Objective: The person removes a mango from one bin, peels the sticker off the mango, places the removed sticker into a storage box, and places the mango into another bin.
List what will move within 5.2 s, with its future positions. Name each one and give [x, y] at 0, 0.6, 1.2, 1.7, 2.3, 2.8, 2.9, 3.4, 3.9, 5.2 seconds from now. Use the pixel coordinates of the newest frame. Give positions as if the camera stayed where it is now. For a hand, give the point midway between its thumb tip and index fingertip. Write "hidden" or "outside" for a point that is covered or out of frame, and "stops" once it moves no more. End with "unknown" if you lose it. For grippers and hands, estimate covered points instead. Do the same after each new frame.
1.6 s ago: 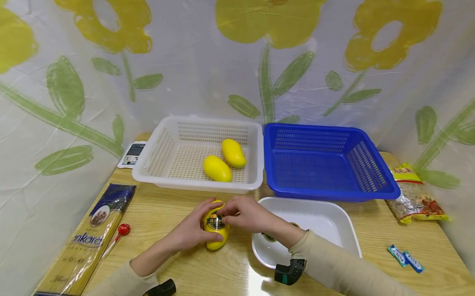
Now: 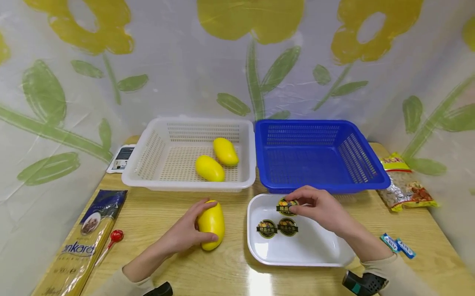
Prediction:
round black and gold sticker: [287, 206] [310, 217] [310, 222] stops
left hand: [213, 217] [214, 217] [214, 218] [214, 218] [213, 217] [215, 218] [215, 218] [196, 212] [130, 167] [133, 171]
right hand: [280, 204] [302, 213] [299, 219] [300, 221] [298, 223] [287, 208] [279, 208] [239, 209] [213, 220] [200, 220]

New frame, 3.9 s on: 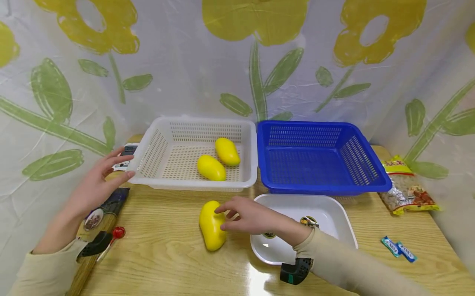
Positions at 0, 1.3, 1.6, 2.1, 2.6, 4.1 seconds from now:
yellow mango: [212, 225] [214, 224] [215, 224] [229, 216] [229, 186] [193, 170]
right hand: [214, 219] [201, 219] [201, 220] [219, 207] [219, 177] [183, 162]

